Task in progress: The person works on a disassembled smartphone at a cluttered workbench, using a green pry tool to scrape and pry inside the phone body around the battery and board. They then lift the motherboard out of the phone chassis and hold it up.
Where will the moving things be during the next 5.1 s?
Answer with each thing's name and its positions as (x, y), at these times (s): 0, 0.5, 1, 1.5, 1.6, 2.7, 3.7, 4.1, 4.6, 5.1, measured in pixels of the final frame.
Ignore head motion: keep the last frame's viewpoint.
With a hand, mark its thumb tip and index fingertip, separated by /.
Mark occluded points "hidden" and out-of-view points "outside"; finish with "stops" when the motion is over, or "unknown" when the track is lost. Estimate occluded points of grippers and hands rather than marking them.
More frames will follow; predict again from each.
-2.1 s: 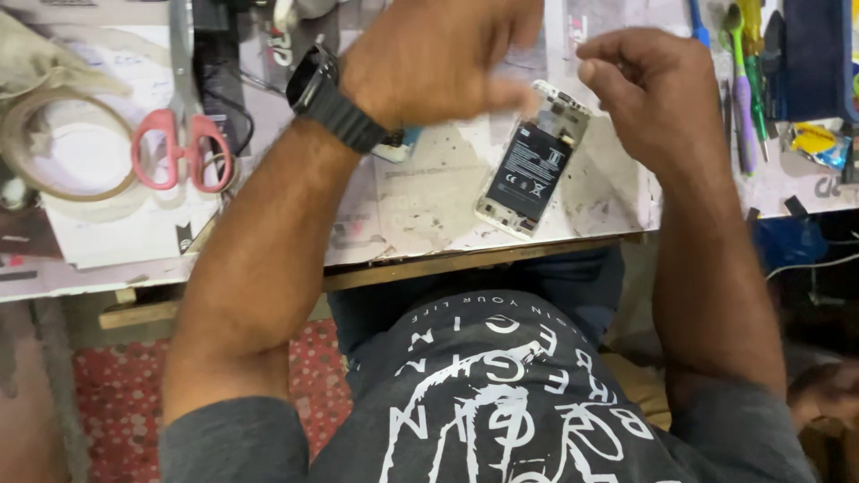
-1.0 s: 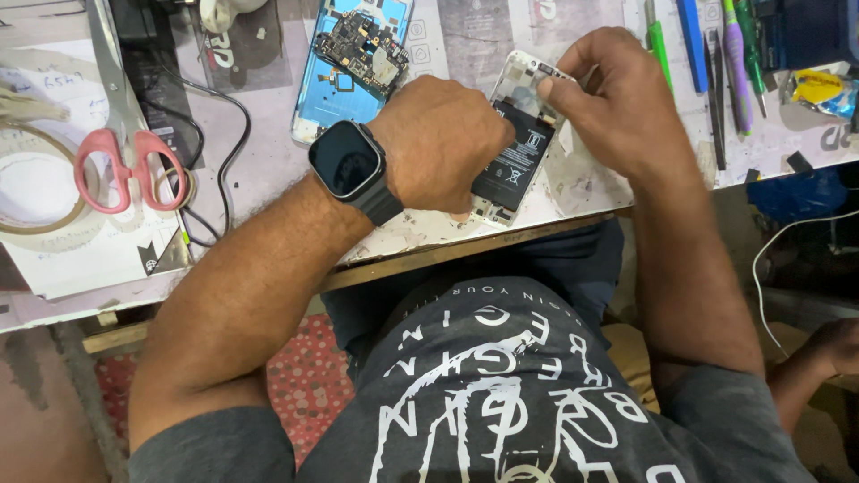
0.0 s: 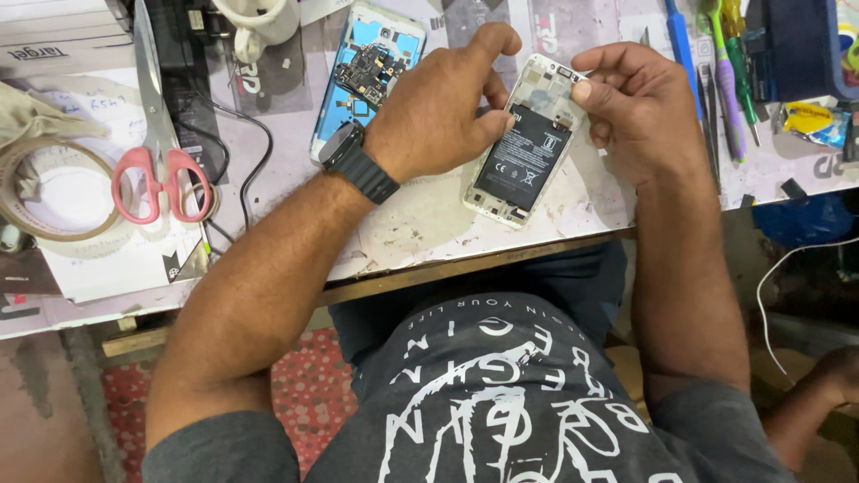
white phone chassis with black battery: (528, 141) (543, 133) (559, 120) (567, 110) (570, 101) (601, 60) (573, 115) (566, 91) (555, 88) (546, 94)
left hand: (527, 110)/(537, 23) (547, 123)/(565, 40) (561, 125)/(571, 82) (565, 105)/(545, 65) (571, 125)/(542, 71) (630, 115)/(632, 62) (603, 125)/(616, 49) (608, 97)/(616, 29) (584, 62)/(553, 69) (555, 70)/(541, 92)
right hand: (548, 62)/(552, 33) (592, 70)/(604, 41) (630, 52)/(639, 49) (624, 51)/(633, 19) (625, 47)/(634, 25) outside (621, 7)/(597, 2) (580, 96)/(558, 46) (602, 130)/(596, 95) (716, 123)/(724, 114)

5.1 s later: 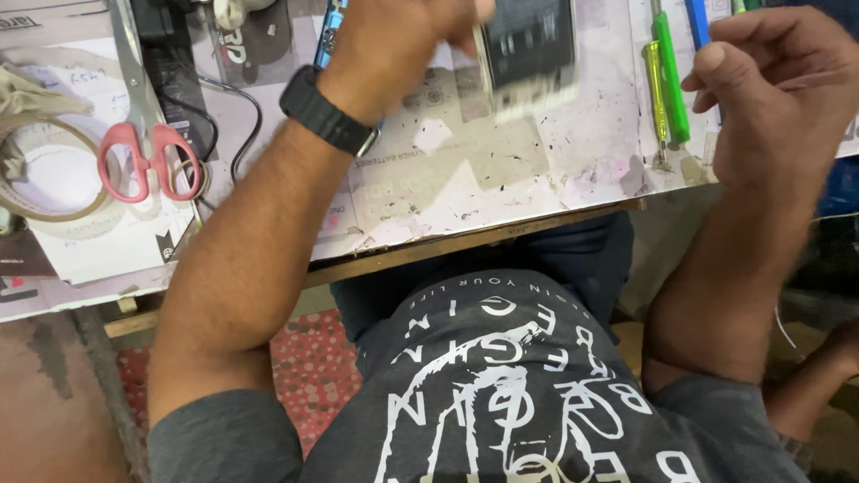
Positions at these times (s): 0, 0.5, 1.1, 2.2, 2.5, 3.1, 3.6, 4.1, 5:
white phone chassis with black battery: (525, 27) (539, 83) (541, 92) (532, 79) stops
left hand: outside/(508, 9) (556, 62)/outside (539, 68)/outside (523, 43)/(513, 30) (562, 67)/(537, 72) (566, 111)/(551, 110) (567, 140)/(570, 134) (486, 344)/(462, 329) (458, 282)/(472, 276)
right hand: (707, 50)/(716, 40) (575, 80)/(589, 66) (566, 51)/(576, 45) (536, 61)/(547, 56) (540, 58)/(548, 48) (535, 88)/(543, 74) (539, 123)/(546, 112) (605, 116)/(613, 109) (727, 120)/(755, 100)

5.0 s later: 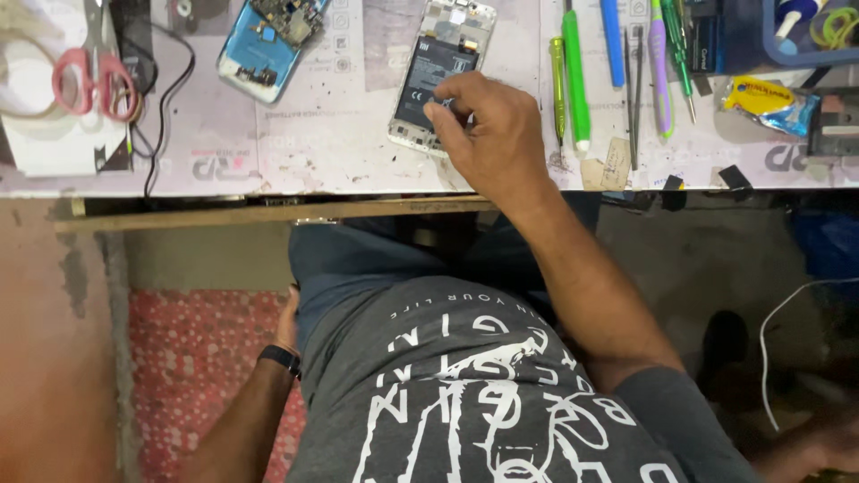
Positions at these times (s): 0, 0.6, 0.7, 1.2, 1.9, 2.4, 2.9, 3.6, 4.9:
left hand: (297, 249)/(341, 256) (335, 245)/(354, 251) (353, 241)/(358, 251) (366, 231)/(357, 251) (351, 227)/(360, 241) (312, 218)/(311, 233) (247, 213)/(231, 190) (237, 111)/(219, 90) (273, 107)/(261, 64)
right hand: (385, 66)/(401, 44) (420, 51)/(439, 26) (426, 48)/(449, 23) (452, 52)/(476, 13) (403, 44)/(422, 12) (364, 55)/(376, 27) (509, 5)/outside outside outside

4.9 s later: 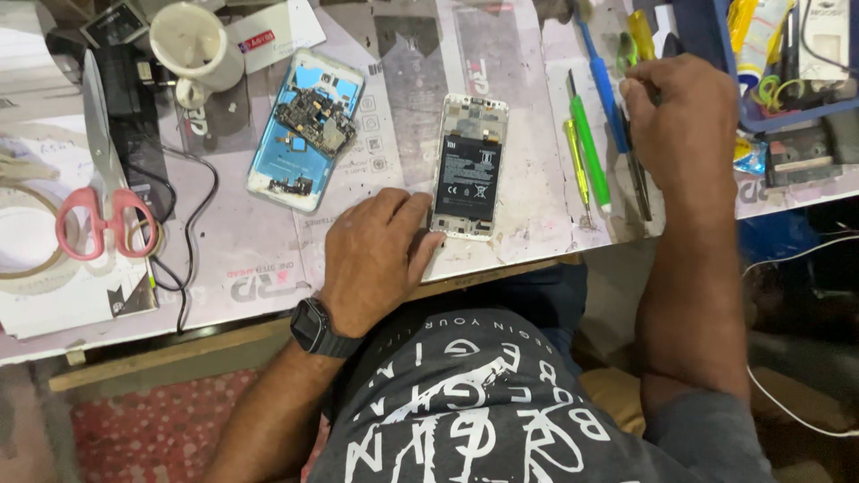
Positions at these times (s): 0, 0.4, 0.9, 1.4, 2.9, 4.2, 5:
phone motherboard: (315, 119) (315, 119) (315, 119) (315, 119) (315, 119) (431, 108) (382, 89)
left hand: (439, 237)/(427, 202) (438, 234)/(424, 194) (450, 244)/(446, 207) (465, 232)/(453, 187) (449, 239)/(432, 228) (355, 66)/(443, 70) (311, 15)/(429, 21)
right hand: (631, 86)/(636, 74) (523, 174)/(527, 142) (515, 134)/(508, 97) (483, 120)/(479, 81) (377, 151)/(377, 113) (400, 171)/(442, 90) (540, 170)/(562, 146)

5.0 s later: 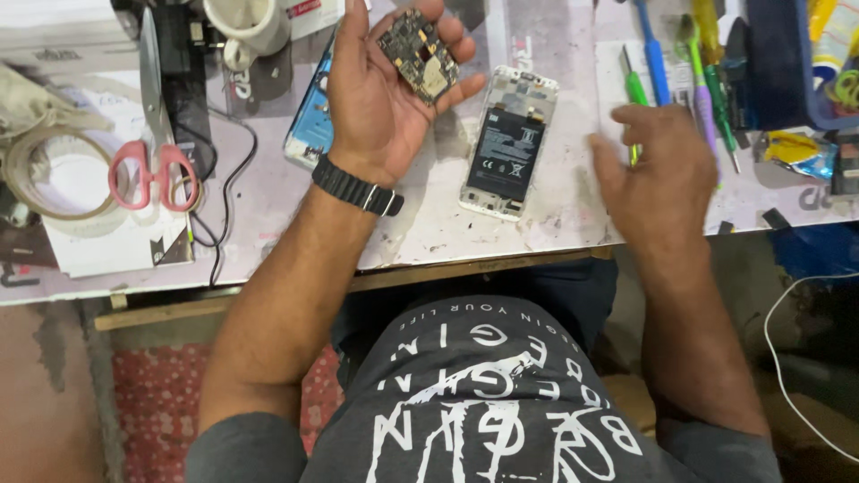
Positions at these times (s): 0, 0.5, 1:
white phone chassis with black battery: (509, 142) (513, 118) (554, 74)
right hand: (576, 137)/(603, 111) (508, 195)/(515, 142) (557, 140)/(572, 109)

